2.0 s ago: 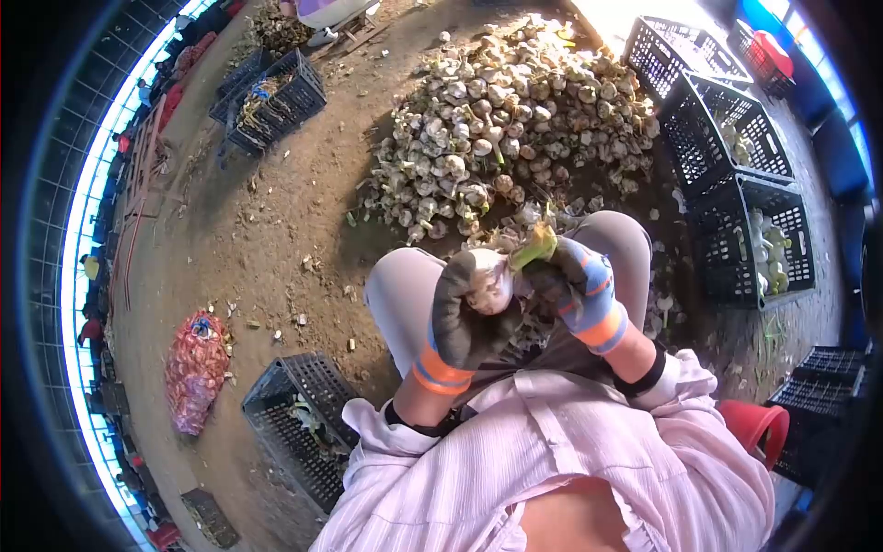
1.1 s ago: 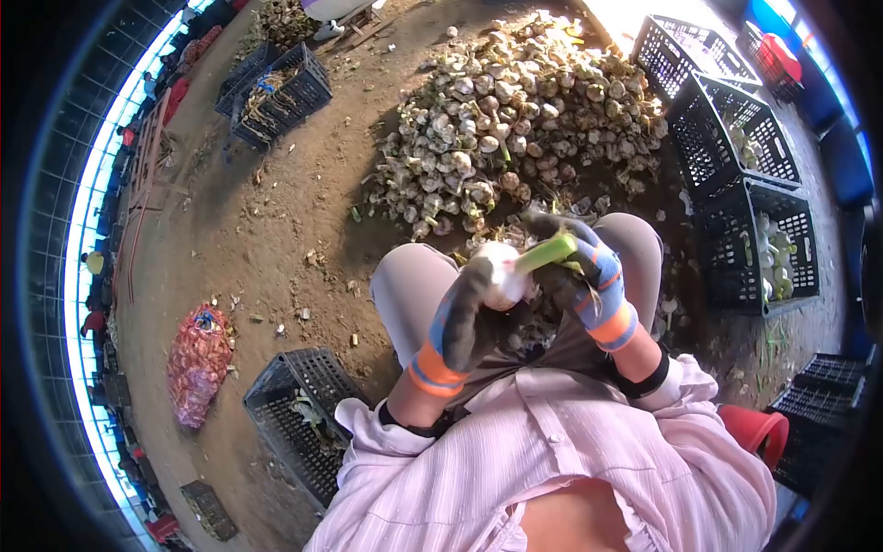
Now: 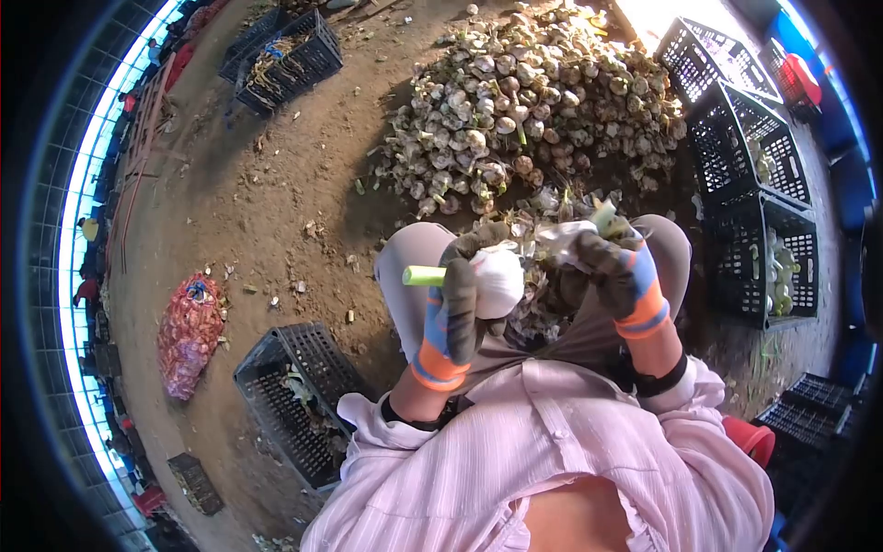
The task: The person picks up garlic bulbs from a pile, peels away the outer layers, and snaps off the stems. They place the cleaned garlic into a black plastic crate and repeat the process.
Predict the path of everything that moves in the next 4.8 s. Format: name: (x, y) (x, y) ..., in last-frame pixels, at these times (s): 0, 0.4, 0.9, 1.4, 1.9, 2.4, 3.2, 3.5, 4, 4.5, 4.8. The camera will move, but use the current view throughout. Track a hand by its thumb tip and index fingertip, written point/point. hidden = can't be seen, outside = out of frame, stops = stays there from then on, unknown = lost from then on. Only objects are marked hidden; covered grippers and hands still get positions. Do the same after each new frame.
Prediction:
garlic bulb with green stem: (494, 282) (511, 285) (523, 298) (525, 288) (528, 311) (526, 298) (548, 269) (607, 224) (638, 151) (621, 129) (596, 125)
left hand: (445, 256)/(489, 229) (472, 261)/(509, 243) (510, 278)/(522, 247) (515, 280)/(514, 251) (515, 300)/(526, 268) (527, 297)/(529, 266) (521, 270)/(538, 189) (579, 201)/(596, 151) (635, 119)/(625, 117) (614, 92)/(620, 107) (581, 88)/(597, 104)
right hand: (594, 238)/(577, 229) (574, 262)/(572, 239) (568, 290)/(552, 272) (555, 314)/(552, 289) (564, 291)/(549, 275) (560, 317)/(565, 292) (592, 264)/(565, 255) (634, 222)/(615, 227) (678, 163)/(671, 164) (648, 124)/(623, 145) (627, 122)/(610, 136)

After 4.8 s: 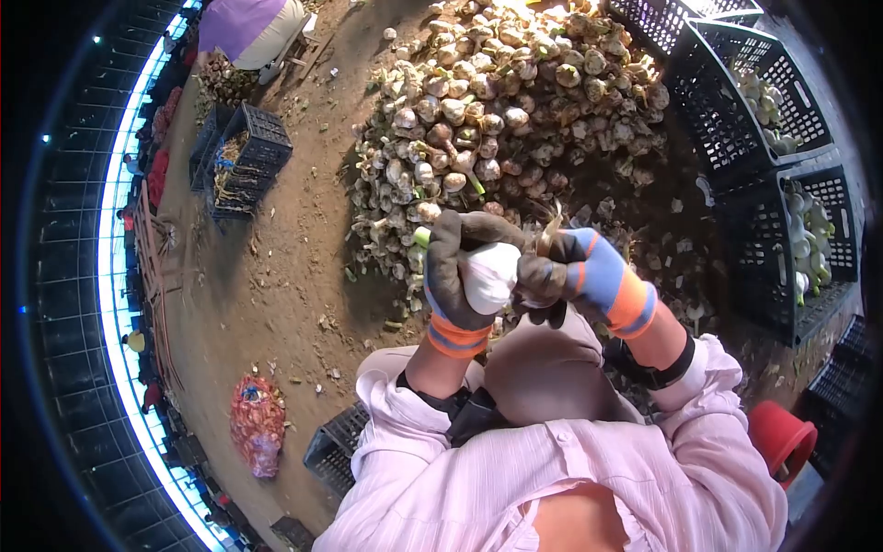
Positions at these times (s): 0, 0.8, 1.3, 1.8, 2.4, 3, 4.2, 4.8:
garlic bulb with green stem: (490, 276) (507, 244) (710, 200) hidden hidden hidden hidden hidden
garlic bulb with green stem: (464, 161) (464, 161) (464, 161) (464, 161) (550, 248) (541, 243) (535, 250) (510, 245)
left hand: (456, 224)/(490, 229) (481, 211)/(505, 216) (523, 210)/(523, 205) (485, 179)/(484, 188) (515, 217)/(535, 193) (568, 262)/(533, 196) (527, 232)/(540, 224) (476, 208)/(519, 213)
right hand: (531, 262)/(520, 275) (527, 289)/(532, 285) (710, 222)/(688, 192) (593, 176)/(586, 175) (562, 198)/(540, 212) (550, 220)/(543, 215) (566, 217)/(551, 211) (603, 244)/(597, 231)

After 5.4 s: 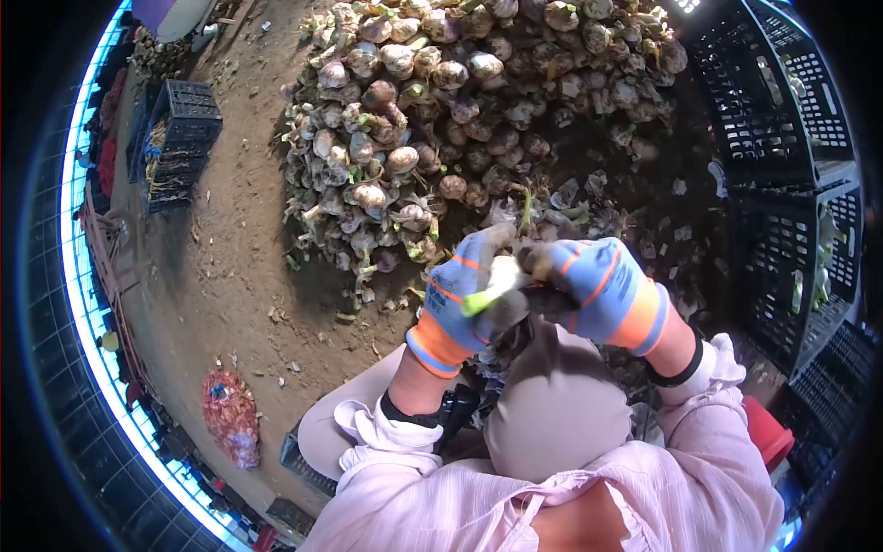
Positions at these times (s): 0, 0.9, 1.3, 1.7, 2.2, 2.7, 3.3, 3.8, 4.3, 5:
garlic bulb with green stem: (502, 279) (509, 266) (495, 251) (831, 277) hidden hidden hidden hidden hidden hidden
garlic bulb with green stem: (368, 196) (368, 196) (368, 196) (368, 196) (410, 207) (499, 288) (501, 258) (511, 267) (497, 253) (487, 262)
left hand: (528, 298)/(507, 232) (477, 243)/(500, 234) (455, 233)/(479, 198) (422, 208)/(365, 205) (430, 221)/(390, 188) (544, 317)/(470, 233) (519, 279)/(476, 210) (534, 285)/(498, 219) (527, 287)/(475, 222) (441, 232)/(492, 219)
right hand: (538, 297)/(542, 278) (546, 291)/(545, 269) (566, 263)/(579, 208) (821, 293)/(803, 230) (560, 216)/(545, 199) (527, 263)/(502, 243) (543, 273)/(536, 242) (557, 274)/(547, 247) (542, 283)/(548, 248) (586, 247)/(581, 240)

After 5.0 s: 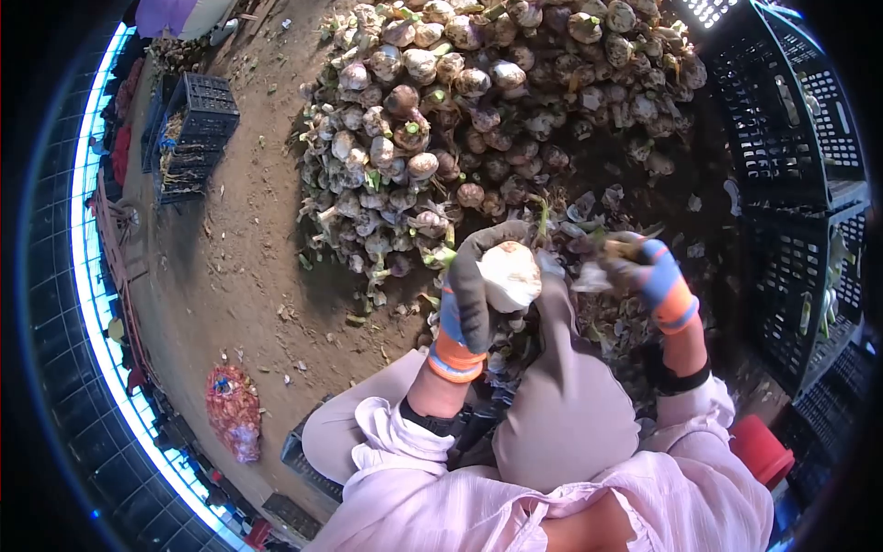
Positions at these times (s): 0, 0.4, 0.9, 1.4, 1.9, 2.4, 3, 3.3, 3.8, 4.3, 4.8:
garlic bulb with green stem: (508, 276) (532, 291) (521, 292) (515, 301) (538, 300) (535, 288) (545, 320) (553, 318) (535, 401) outside outside
left hand: (464, 244)/(513, 232) (500, 289)/(537, 249) (481, 273)/(522, 246) (481, 281)/(524, 255) (519, 278)/(529, 256) (551, 313)/(517, 236) (570, 338)/(543, 242) (573, 359)/(542, 242) (585, 404)/(523, 297) outside outside
right hand: (603, 263)/(598, 256) (568, 267)/(556, 271) (579, 277)/(573, 267) (586, 260)/(584, 248) (574, 295)/(567, 291) (570, 288)/(554, 262) (576, 301)/(564, 289) (569, 313)/(557, 294) (578, 368)/(580, 331) outside outside

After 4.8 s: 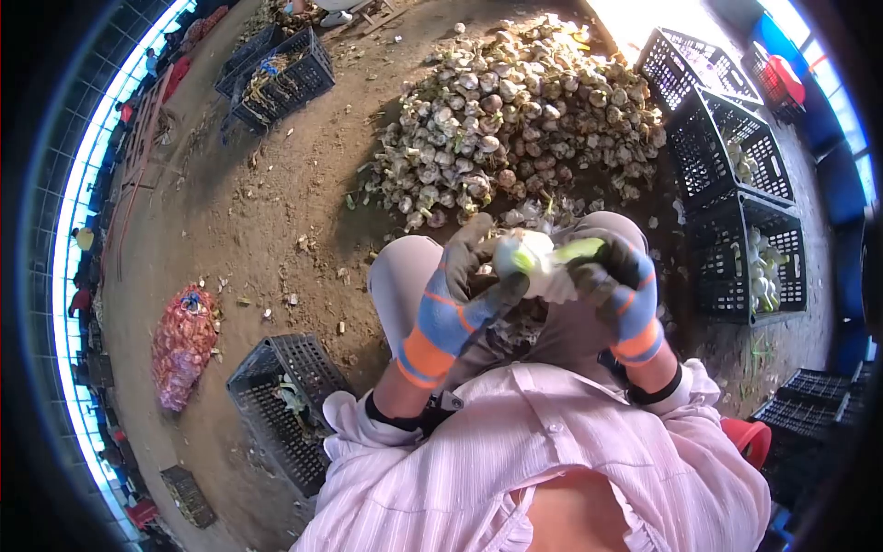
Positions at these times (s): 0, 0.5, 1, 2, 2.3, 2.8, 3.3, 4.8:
garlic bulb with green stem: (521, 261) (448, 298) (448, 303) (468, 299) (475, 270) (488, 275) (456, 262) hidden
left hand: (528, 295)/(504, 215) (425, 274)/(451, 257) (420, 284)/(462, 260) (455, 275)/(475, 266) (465, 250)/(475, 236) (455, 254)/(477, 244) (423, 228)/(465, 222) (444, 374)/(454, 370)
right hand: (580, 274)/(575, 258) (511, 299)/(514, 243) (508, 273)/(498, 251) (517, 262)/(510, 255) (497, 290)/(505, 274) (516, 256)/(506, 254) (528, 260)/(530, 245) (556, 242)/(563, 231)

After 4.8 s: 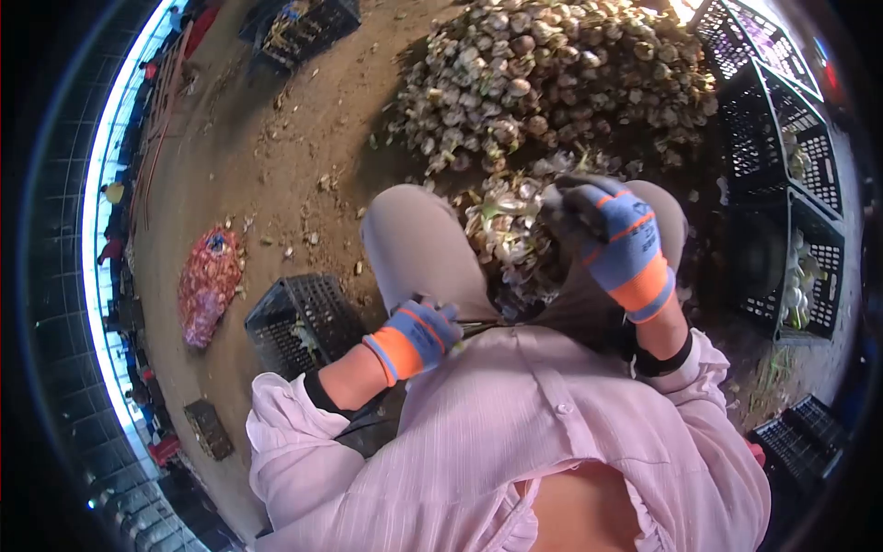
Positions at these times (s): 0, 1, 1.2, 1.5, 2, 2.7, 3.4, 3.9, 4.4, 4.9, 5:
garlic bulb with green stem: hidden (641, 118) (668, 129) (833, 234) hidden hidden hidden hidden hidden hidden hidden
garlic bulb with green stem: hidden hidden hidden hidden (614, 77) (467, 244) (452, 245) (418, 260) (441, 271) (436, 268) (435, 261)
left hand: (433, 337)/(445, 332) (645, 150)/(633, 83) (569, 87)/(537, 51) (539, 80)/(538, 66) (590, 34)/(599, 34) (513, 295)/(469, 192) (426, 231)/(474, 217) (351, 226)/(440, 217) (407, 235)/(436, 226) (414, 246)/(428, 221) (422, 253)/(442, 229)
right hand: (555, 216)/(566, 203) (679, 118)/(669, 116) (702, 140)/(692, 132) (815, 255)/(811, 236) (637, 70)/(607, 55) (513, 235)/(505, 209) (502, 243)/(494, 225) (565, 206)/(556, 199) (464, 260)/(459, 252) (466, 275)/(473, 245) (455, 291)/(460, 266)

